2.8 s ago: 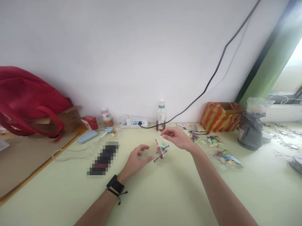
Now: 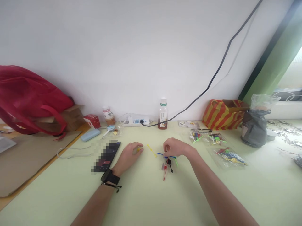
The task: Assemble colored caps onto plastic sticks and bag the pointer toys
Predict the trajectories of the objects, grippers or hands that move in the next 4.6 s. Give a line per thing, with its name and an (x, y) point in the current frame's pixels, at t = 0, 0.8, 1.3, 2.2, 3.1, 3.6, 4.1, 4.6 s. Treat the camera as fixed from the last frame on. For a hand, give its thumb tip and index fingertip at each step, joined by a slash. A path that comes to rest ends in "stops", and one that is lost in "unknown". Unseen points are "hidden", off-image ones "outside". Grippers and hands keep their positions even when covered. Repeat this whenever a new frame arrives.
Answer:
blue round cap: hidden (162, 150) (161, 145) (152, 147) (149, 150) (147, 149) stops
blue plastic stick: (165, 155) (159, 148) (160, 144) (156, 151) (156, 155) (155, 154) (155, 156) (155, 156)
red round cap: (165, 168) (165, 168) (165, 168) (165, 168) (165, 168) (164, 156) (164, 147) (153, 157)
red plastic stick: (165, 174) (165, 174) (165, 174) (165, 174) (165, 174) (161, 162) (160, 146) (155, 155)
left hand: (143, 150)/(144, 147) (154, 160)/(156, 154) (157, 161)/(159, 151) (151, 154)/(152, 155) (150, 152)/(151, 152) (147, 150)/(149, 149) (148, 151)/(149, 153) (155, 160)/(156, 162)
right hand: (166, 156)/(168, 154) (167, 151)/(165, 152) (163, 149)/(162, 147) (151, 152)/(154, 150) (161, 153)/(161, 151) (164, 163)/(164, 162) (166, 149)/(163, 149) (158, 155)/(158, 158)

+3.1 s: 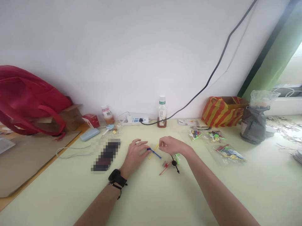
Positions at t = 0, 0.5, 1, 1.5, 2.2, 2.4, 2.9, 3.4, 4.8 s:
red round cap: (167, 165) (164, 154) (163, 145) (152, 155) (156, 140) (148, 142) (144, 152) (133, 166) (140, 155)
red plastic stick: (164, 170) (160, 160) (159, 145) (154, 153) (154, 137) (148, 138) (144, 155) (158, 151) (156, 152)
left hand: (149, 151)/(150, 150) (147, 149)/(148, 148) (147, 150)/(148, 151) (154, 158)/(155, 161) (149, 146)/(148, 139) (147, 144)/(147, 135) (143, 152)/(144, 152) (141, 156)/(141, 156) (142, 155)/(145, 147)
right hand: (160, 151)/(160, 149) (163, 161)/(163, 160) (165, 148)/(162, 147) (158, 154)/(157, 156) (152, 138)/(151, 139) (146, 137)/(144, 140) (146, 153)/(145, 149) (159, 149)/(159, 147) (158, 146)/(158, 145)

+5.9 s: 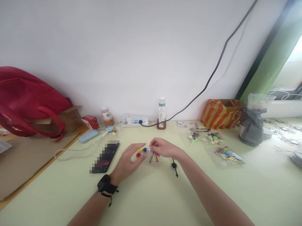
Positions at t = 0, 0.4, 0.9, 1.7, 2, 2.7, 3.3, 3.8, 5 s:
white round cap: (151, 149) (146, 156) (147, 159) (144, 156) stops
white plastic stick: (153, 153) (153, 160) (162, 156) (158, 157) stops
green round cap: hidden (178, 153) (178, 153) (178, 153) (178, 153) (169, 136) (161, 139) (159, 140) (137, 164)
green plastic stick: hidden hidden hidden hidden (181, 158) (168, 139) (160, 141) (158, 143) (157, 155)
left hand: (144, 154)/(147, 145) (147, 157)/(148, 159) (148, 161)/(149, 160) (144, 156)/(147, 155) (144, 155)/(147, 155) (140, 156)/(145, 147) (134, 156)/(143, 146) (131, 151)/(132, 139) (138, 166)/(137, 165)
right hand: (151, 149)/(151, 148) (147, 157)/(150, 155) (160, 151)/(160, 148) (152, 157)/(150, 157) (172, 153)/(173, 150) (168, 141)/(167, 140) (163, 142)/(160, 141) (162, 144)/(159, 143) (158, 151)/(160, 148)

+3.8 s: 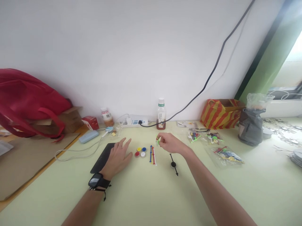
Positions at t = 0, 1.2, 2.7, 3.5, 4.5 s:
red plastic stick: (154, 156) (154, 156) (154, 156) (149, 159) (147, 159)
white plastic stick: (155, 158) (155, 158) (155, 158) (151, 161) (148, 160)
green round cap: (159, 141) (137, 164) hidden hidden hidden
green plastic stick: (158, 144) (156, 156) (156, 155) (153, 159) (150, 158)
black round cap: (173, 164) (173, 164) (147, 163) (142, 160) (142, 159)
black plastic stick: (174, 166) (174, 166) hidden (152, 155) (151, 157)
left hand: (131, 151)/(132, 139) (138, 166)/(137, 165) (148, 166)/(146, 168) (144, 160)/(148, 148) (143, 161)/(148, 145)
right hand: (162, 144)/(158, 143) (158, 151)/(159, 148) (157, 149)/(156, 148) (151, 156)/(150, 153) (152, 156)/(147, 151)

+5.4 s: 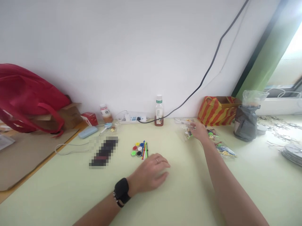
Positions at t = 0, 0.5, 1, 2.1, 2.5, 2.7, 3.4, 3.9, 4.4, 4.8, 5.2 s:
small clear plastic bag: (190, 132) (189, 132) (186, 136) (177, 137) (176, 130) (175, 131) (190, 123) (184, 121) stops
yellow round cap: hidden hidden hidden hidden hidden hidden (165, 147) (165, 139) (156, 133) (156, 136) (156, 136)
yellow plastic stick: hidden hidden hidden hidden hidden hidden (167, 148) (163, 136) (151, 132) (151, 134) (157, 134)
red pointer toy with cap: hidden hidden hidden hidden (179, 131) (180, 134) (174, 155) stops
black pointer toy with cap: hidden hidden hidden hidden (177, 136) (178, 140) (184, 153) stops
blue pointer toy with cap: hidden hidden hidden (178, 134) (176, 130) (176, 134) (184, 149) stops
green pointer toy with cap: hidden hidden hidden (180, 139) (180, 135) (182, 139) (183, 156) stops
left hand: (167, 174)/(171, 170) (179, 182)/(183, 177) (158, 150)/(159, 143) (144, 139)/(143, 136) (176, 152)/(163, 136) (175, 154)/(163, 136) (168, 154)/(168, 145) (169, 144)/(167, 141) (159, 135)/(157, 133) (158, 138)/(156, 136) (159, 139)/(158, 138)
right hand: (191, 129)/(190, 125) (194, 124)/(195, 119) (186, 133)/(186, 134) (181, 132)/(178, 128) (179, 125)/(175, 121) (177, 128)/(173, 124) (199, 123)/(195, 121) (169, 150)/(162, 140) (166, 152)/(166, 147) (169, 147)/(169, 142) (157, 139)/(158, 138)

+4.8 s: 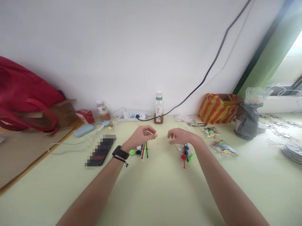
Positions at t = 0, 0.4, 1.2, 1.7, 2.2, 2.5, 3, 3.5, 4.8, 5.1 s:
yellow round cap: (156, 134) (157, 135) (153, 144) stops
yellow plastic stick: (151, 133) (158, 132) (162, 149) stops
white round cap: hidden hidden hidden (179, 140) (162, 133) (158, 128) (159, 135) (160, 146) (158, 144) (158, 144)
white plastic stick: (179, 149) (179, 149) (180, 150) (178, 144) (165, 128) (157, 123) (161, 130) (166, 149) stops
red pointer toy with cap: (184, 158) (184, 158) (184, 158) (184, 158) (184, 158) (184, 158) (184, 158) (184, 158) (160, 134) (160, 136)
left hand: (158, 137)/(156, 134) (159, 138)/(158, 137) (152, 151)/(153, 143) (148, 153)/(151, 143) (163, 134)/(165, 129) (160, 131)/(159, 127) (160, 138)/(160, 138) (160, 150)/(163, 147) (163, 138)/(162, 136) (162, 139)/(161, 138)
right hand: (169, 146)/(169, 141) (157, 138)/(158, 137) (179, 150)/(181, 144) (183, 144)/(179, 142) (164, 133)/(163, 133) (159, 129)/(160, 127) (161, 133)/(162, 134) (172, 146)/(170, 145) (159, 137)/(159, 136) (160, 137)/(160, 136)

